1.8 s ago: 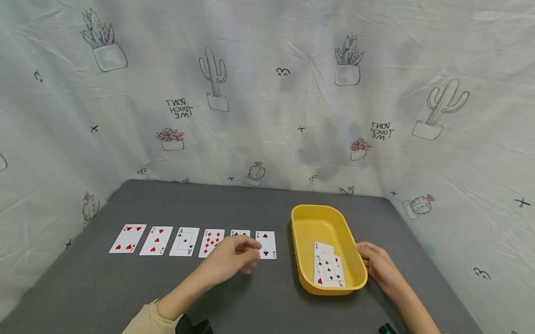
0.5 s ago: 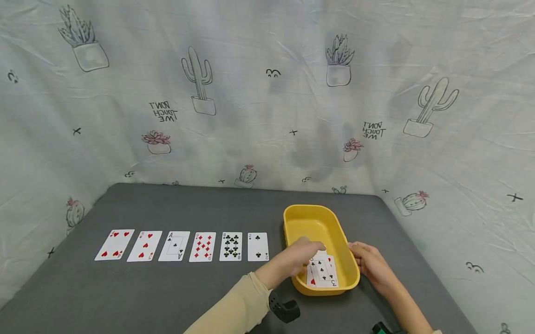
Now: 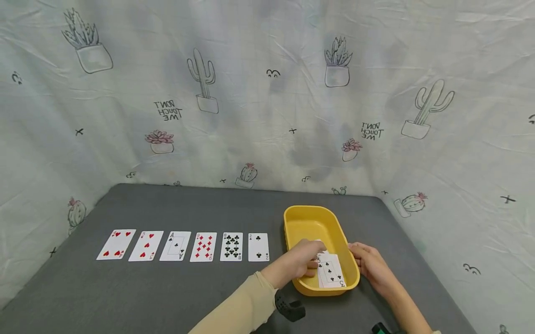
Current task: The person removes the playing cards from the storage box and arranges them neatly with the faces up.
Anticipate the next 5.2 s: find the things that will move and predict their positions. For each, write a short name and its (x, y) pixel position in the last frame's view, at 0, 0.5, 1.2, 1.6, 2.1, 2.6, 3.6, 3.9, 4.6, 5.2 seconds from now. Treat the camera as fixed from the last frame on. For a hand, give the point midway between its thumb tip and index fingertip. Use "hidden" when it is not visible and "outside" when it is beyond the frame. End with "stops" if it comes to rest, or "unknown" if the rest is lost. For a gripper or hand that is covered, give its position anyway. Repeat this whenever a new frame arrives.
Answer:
three of clubs card: (331, 270) (331, 270) (336, 268) (338, 262) (325, 261) (261, 264) (256, 288) stops
left hand: (320, 250) (319, 250) (329, 267) (329, 266) (316, 264) (255, 261) (244, 287) (245, 286) stops

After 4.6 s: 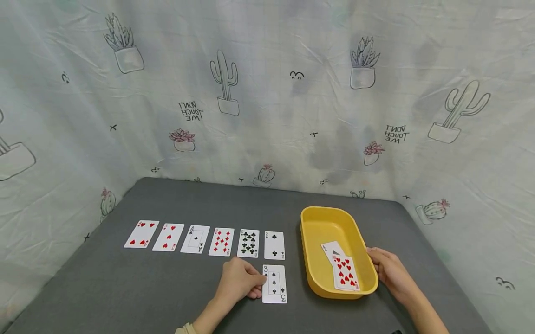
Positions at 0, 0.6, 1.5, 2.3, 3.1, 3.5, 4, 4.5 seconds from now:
three of clubs card: (274, 284) (274, 285) (281, 271) stops
ten of hearts card: (345, 273) (345, 273) (345, 273) (345, 273) (337, 272) (334, 270) (338, 268) (345, 273)
left hand: (261, 283) (261, 280) (308, 244) (334, 254) (335, 253) (332, 247) stops

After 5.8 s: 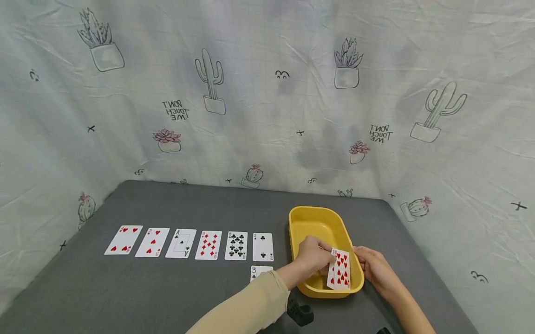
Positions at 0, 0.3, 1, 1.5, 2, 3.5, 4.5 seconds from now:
seven of hearts card: hidden (332, 263) (268, 250) (229, 268) (227, 278) (227, 285) (228, 287)
left hand: (332, 258) (327, 251) (257, 239) (220, 257) (218, 268) (216, 273) (235, 258)

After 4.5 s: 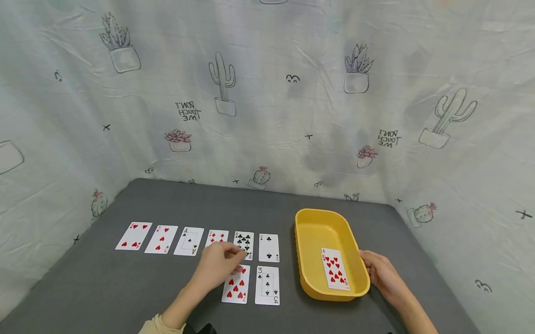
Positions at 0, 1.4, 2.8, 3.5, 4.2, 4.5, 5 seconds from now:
five of hearts card: hidden hidden (343, 266) (243, 257) (202, 272) (202, 279) (204, 281)
ten of hearts card: (336, 272) (349, 270) (351, 260) (326, 261) stops
left hand: (243, 257) (328, 256) (337, 258) (233, 249) (192, 267) (192, 274) (194, 276)

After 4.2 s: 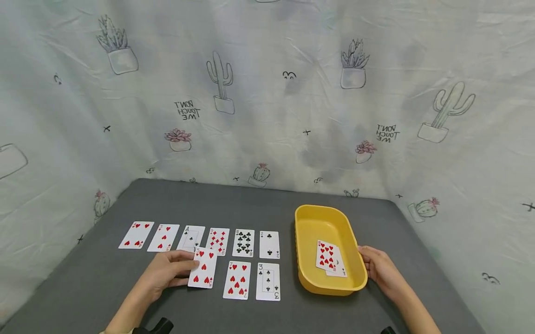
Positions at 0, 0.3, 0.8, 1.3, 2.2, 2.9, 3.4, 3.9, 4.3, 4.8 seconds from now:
ten of hearts card: (326, 256) (326, 256) (326, 256) (326, 256) (326, 256) (326, 256) (326, 256) (333, 258) (338, 259) (341, 263)
left hand: (194, 263) (194, 271) (196, 272) (194, 277) (195, 264) (288, 240) (323, 238) unknown

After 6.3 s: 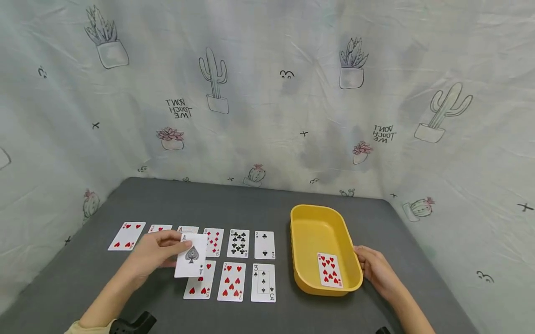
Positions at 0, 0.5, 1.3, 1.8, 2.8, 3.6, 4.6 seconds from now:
ace of spades card: (191, 254) (170, 274) stops
ten of hearts card: (330, 270) (330, 270) (330, 270) (330, 270) (330, 270) (342, 270) (341, 273)
left hand: (186, 246) (161, 266) (158, 273) (157, 273) (322, 245) (324, 254) (333, 254)

